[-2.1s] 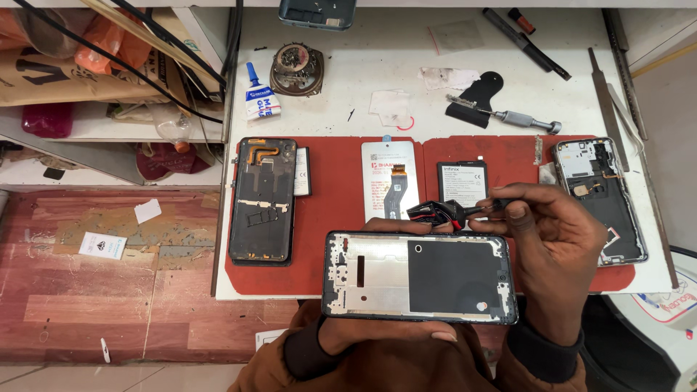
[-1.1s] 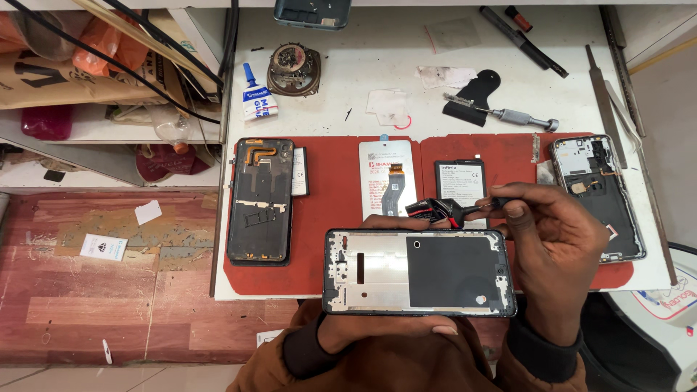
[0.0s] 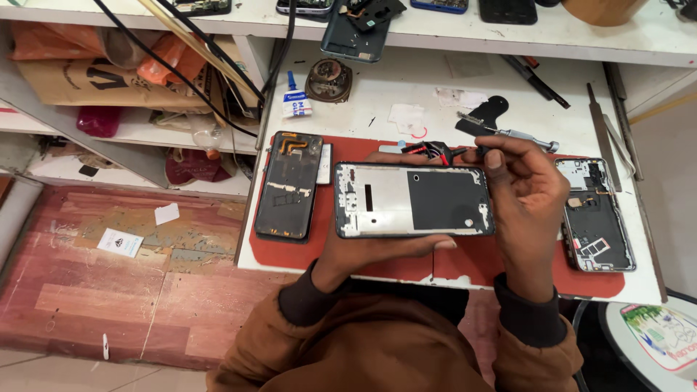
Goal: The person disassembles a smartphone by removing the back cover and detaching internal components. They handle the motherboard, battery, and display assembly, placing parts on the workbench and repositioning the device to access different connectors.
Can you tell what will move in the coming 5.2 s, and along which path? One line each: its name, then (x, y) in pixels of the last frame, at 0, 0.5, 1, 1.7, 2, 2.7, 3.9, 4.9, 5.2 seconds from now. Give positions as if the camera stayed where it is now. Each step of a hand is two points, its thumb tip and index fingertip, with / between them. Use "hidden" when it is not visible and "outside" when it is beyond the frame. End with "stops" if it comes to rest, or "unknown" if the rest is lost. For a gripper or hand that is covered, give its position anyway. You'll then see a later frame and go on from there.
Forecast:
phone midframe with motherboard: (414, 200) (398, 214) (394, 219) (394, 225) (397, 242) (409, 251) (433, 249) (485, 271) (456, 258)
crumpled black and red glue tube: (436, 152) (429, 162) (422, 166) (429, 174) (433, 186) (474, 177) (540, 116) stops
left hand: (447, 243)/(428, 164) (427, 257)/(407, 176) (423, 260)/(399, 178) (422, 270)/(404, 185) (418, 291)/(406, 204) (431, 299)/(422, 210) (419, 344)/(393, 199) (362, 266)/(435, 202) (369, 194)/(431, 186)
right hand: (489, 152)/(480, 142) (500, 152)/(482, 136) (478, 156)/(471, 137) (475, 158)/(467, 141) (478, 163)/(468, 155) (500, 151)/(499, 134) (498, 310)/(502, 161) (576, 308)/(454, 186) (538, 298)/(410, 181)

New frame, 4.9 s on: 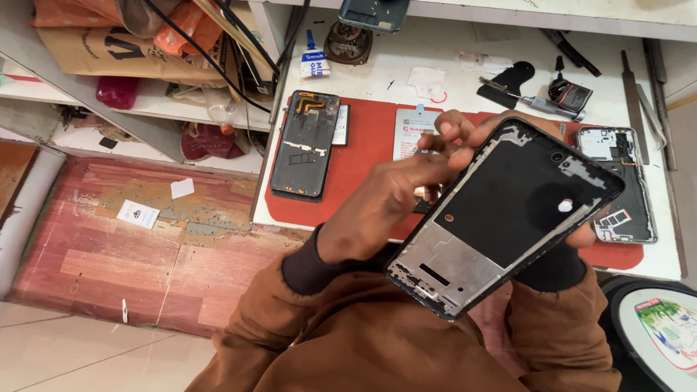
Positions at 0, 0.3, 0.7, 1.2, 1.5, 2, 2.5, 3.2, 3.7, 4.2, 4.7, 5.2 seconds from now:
phone midframe with motherboard: (501, 216) (473, 217) (316, 150) (335, 175) (335, 187) (357, 188) (352, 185) (338, 136) (353, 127) (364, 124) (366, 116) (382, 113)
replacement display panel with flex cable: (414, 139) (414, 139) (414, 139) (416, 160) (410, 161) (401, 158) (398, 151) (457, 130) (492, 135) (495, 140) (453, 154) (443, 143)
left hand: (388, 194)/(456, 162) (393, 162)/(453, 157) (248, 140)/(335, 97) (280, 161)/(362, 128) (284, 169)/(361, 143) (315, 168)/(364, 155) (306, 167)/(369, 149) (280, 125)/(356, 94) (294, 121)/(370, 74) (337, 134)/(383, 68) (352, 130)/(380, 65) (379, 117)/(391, 66)
right hand: (585, 247)/(476, 142) (550, 231)/(436, 137) (416, 159)/(452, 107) (394, 171)/(451, 140) (398, 173)/(441, 133) (393, 178)/(437, 174) (394, 170)/(426, 129) (515, 136)/(479, 120) (569, 191)/(525, 126) (466, 225)/(574, 149) (448, 233)/(543, 144) (453, 204)/(515, 107)

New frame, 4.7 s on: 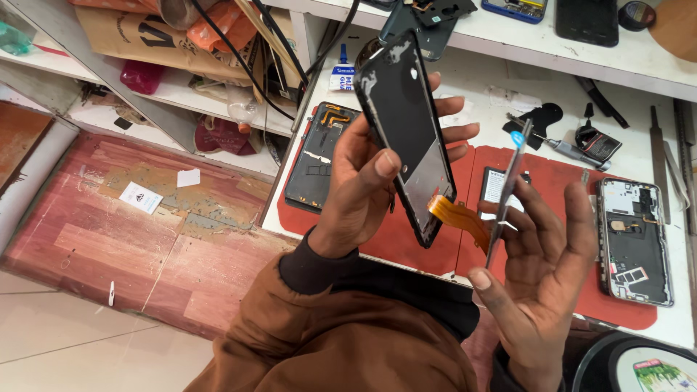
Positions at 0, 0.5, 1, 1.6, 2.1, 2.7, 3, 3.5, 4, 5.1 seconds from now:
phone midframe with motherboard: (406, 138) (422, 136) (426, 136) (435, 151) (439, 156) (443, 160) (444, 162) (444, 161) (442, 161) (446, 167)
replacement display panel with flex cable: (507, 196) (501, 182) (482, 183) (485, 159) (468, 165) (460, 162) (460, 161) (458, 160) (457, 161) (457, 169)
left hand: (394, 153)/(426, 87) (422, 142)/(435, 89) (431, 155)/(430, 89) (443, 167)/(430, 94) (447, 175)/(435, 99) (452, 184)/(438, 107) (454, 184)/(441, 106) (455, 188)/(443, 111) (455, 188)/(443, 111) (454, 214)/(450, 121)
right hand: (472, 266)/(583, 188) (482, 238)/(558, 147) (471, 239)/(542, 144) (473, 214)/(527, 119) (458, 222)/(519, 121) (455, 227)/(505, 124) (457, 225)/(505, 123) (456, 229)/(506, 123) (452, 226)/(511, 122) (438, 246)/(476, 151)

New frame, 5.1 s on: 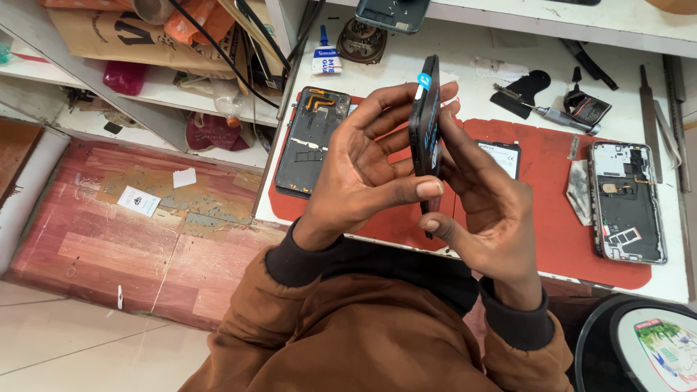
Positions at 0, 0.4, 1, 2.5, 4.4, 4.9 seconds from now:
phone midframe with motherboard: (423, 144) (422, 148) (429, 154) (401, 162) (487, 160) (476, 151)
left hand: (432, 189)/(423, 96) (436, 205)/(434, 115) (424, 139)/(442, 119) (347, 146)/(423, 101) unknown
right hand: (419, 223)/(452, 125) (430, 208)/(462, 128) (428, 211)/(482, 135) (435, 251)/(479, 190) (507, 213)/(510, 189) (493, 201)/(498, 178)

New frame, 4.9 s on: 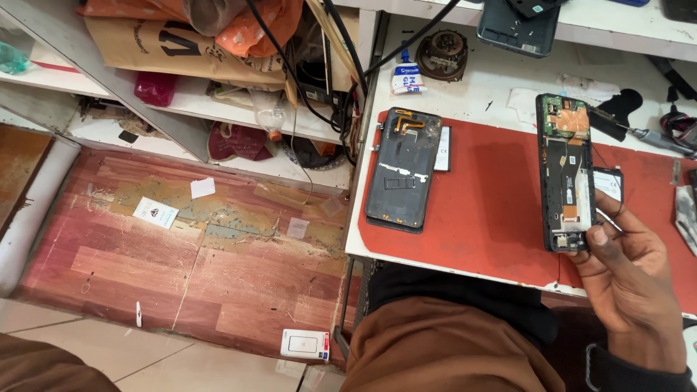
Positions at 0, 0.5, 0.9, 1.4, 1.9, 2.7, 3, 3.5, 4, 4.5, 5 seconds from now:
phone midframe with motherboard: (566, 173) (552, 169) (563, 169) (630, 184) (659, 189) (632, 200) (604, 202) (568, 199) (558, 180) stops
dark phone part with clear rim and orange tape: hidden hidden (41, 133) (377, 154) (503, 194) (533, 229) stops
small green charging board: hidden hidden hidden hidden hidden hidden hidden (618, 262) (626, 255) (585, 258) (570, 255)
right hand: (593, 228)/(588, 200) (580, 227)/(576, 200) (589, 228)/(584, 199) (649, 248)/(646, 222) (681, 258)/(678, 233) (665, 262)/(652, 229) (641, 270)/(635, 225) (641, 268)/(603, 223) (629, 264)/(629, 245) (603, 262)/(603, 232) (581, 258)/(603, 242)

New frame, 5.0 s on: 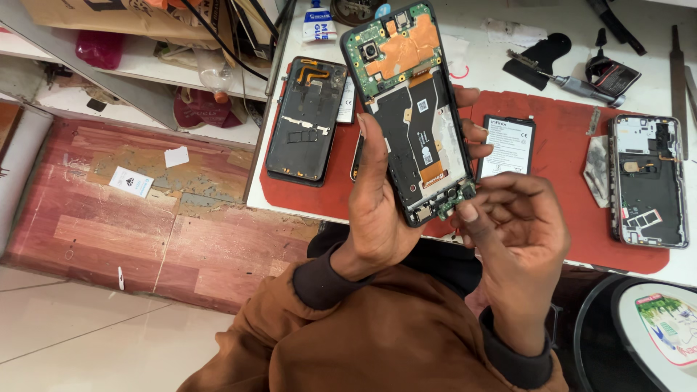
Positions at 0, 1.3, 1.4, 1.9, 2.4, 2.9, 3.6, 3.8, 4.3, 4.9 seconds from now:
phone midframe with motherboard: (408, 114) (400, 114) (399, 116) (405, 118) (422, 118) (422, 116) (420, 116) (422, 117) (418, 118) (414, 117)
small green charging board: (455, 199) (430, 202) (428, 203) (439, 204) (457, 202) stops
left hand: (358, 122)/(440, 103) (347, 124)/(436, 97) (345, 123)/(439, 109) (346, 117)/(448, 95) (448, 193)/(396, 90) (451, 194)/(378, 94) (444, 193)/(388, 90) (446, 189)/(388, 90) (448, 193)/(377, 92) (442, 192)/(372, 94)
right hand: (464, 202)/(488, 184) (442, 203)/(455, 189) (442, 205)/(457, 194) (452, 204)/(455, 188) (465, 200)/(465, 190) (472, 198)/(470, 194) (458, 202)/(463, 194) (460, 205)/(465, 196) (460, 204)/(463, 197) (481, 203)/(467, 197)

